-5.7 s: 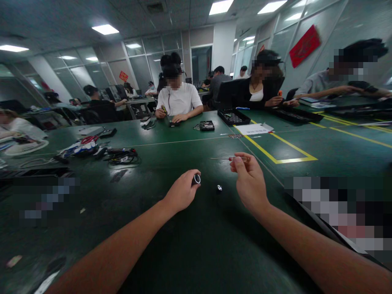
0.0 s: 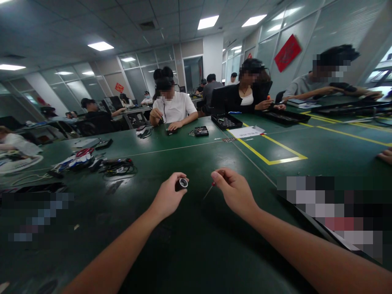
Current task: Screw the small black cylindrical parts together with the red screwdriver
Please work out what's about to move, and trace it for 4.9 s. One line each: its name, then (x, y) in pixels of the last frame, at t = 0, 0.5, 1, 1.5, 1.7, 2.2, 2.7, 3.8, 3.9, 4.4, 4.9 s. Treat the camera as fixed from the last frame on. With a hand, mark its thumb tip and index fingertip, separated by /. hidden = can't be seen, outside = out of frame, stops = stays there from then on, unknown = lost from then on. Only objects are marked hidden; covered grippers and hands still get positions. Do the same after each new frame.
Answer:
red screwdriver: (214, 184) (205, 180) (207, 185) (206, 184) (205, 184) (206, 183) (210, 178) (209, 185) stops
black cylinder with silver rim: (181, 185) (182, 186) (184, 188) (184, 189) (182, 187) (185, 189) stops
small black round insert: (184, 183) (186, 185) (188, 187) (188, 188) (187, 186) (189, 188) stops
left hand: (182, 190)/(185, 178) (185, 191)/(188, 180) (187, 192)/(189, 180) (187, 193)/(190, 181) (187, 192)/(189, 180) (190, 194)/(192, 182) stops
right hand: (212, 173)/(211, 180) (208, 177)/(205, 175) (207, 176)/(218, 198) (202, 183)/(209, 191) (204, 185)/(200, 184) (211, 178)/(208, 178) (213, 172)/(211, 176) (209, 173)/(218, 196) (207, 174)/(216, 195) (208, 178)/(204, 183) (212, 176)/(207, 181)

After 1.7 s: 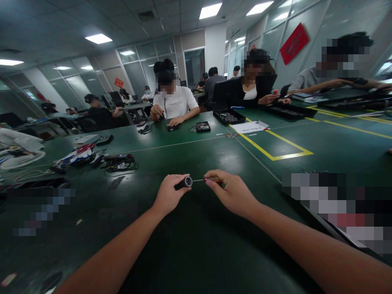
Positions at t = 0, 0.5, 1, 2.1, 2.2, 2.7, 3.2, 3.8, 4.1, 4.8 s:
red screwdriver: (208, 180) (209, 179) (213, 174) (212, 181) (212, 180) (210, 178) (211, 178) (216, 173) (214, 173) (212, 175)
right hand: (206, 181)/(202, 180) (214, 174)/(211, 173) (216, 168)/(214, 172) (211, 168)/(221, 192) (210, 170)/(218, 190) (211, 174)/(206, 179) (214, 171)/(210, 177) (221, 163)/(218, 170) (219, 165)/(216, 170) (216, 167)/(213, 174)

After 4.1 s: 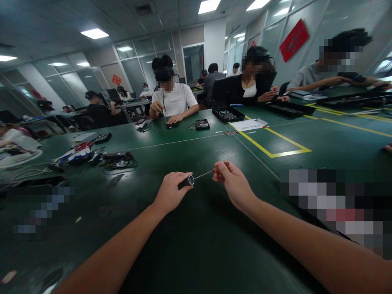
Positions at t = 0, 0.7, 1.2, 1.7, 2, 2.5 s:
black cylinder with silver rim: (187, 181) (189, 183) (189, 182) (188, 181) (184, 179) (193, 189)
small black round insert: (191, 180) (194, 182) (193, 181) (197, 189) (197, 189) hidden
left hand: (191, 186)/(193, 174) (191, 187)/(195, 175) (191, 186)/(194, 174) (191, 186)/(193, 174) (188, 182)/(188, 172) (197, 196)/(198, 186)

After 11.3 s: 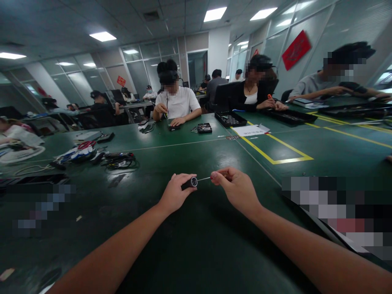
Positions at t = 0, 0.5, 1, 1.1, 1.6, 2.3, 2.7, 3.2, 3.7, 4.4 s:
right hand: (212, 172)/(213, 176) (213, 170)/(217, 179) (212, 173)/(215, 180) (211, 174)/(215, 181) (214, 168)/(221, 192) (214, 171)/(212, 178) (216, 174)/(212, 172) (215, 174)/(211, 173) (218, 170)/(213, 176) (214, 175)/(212, 176)

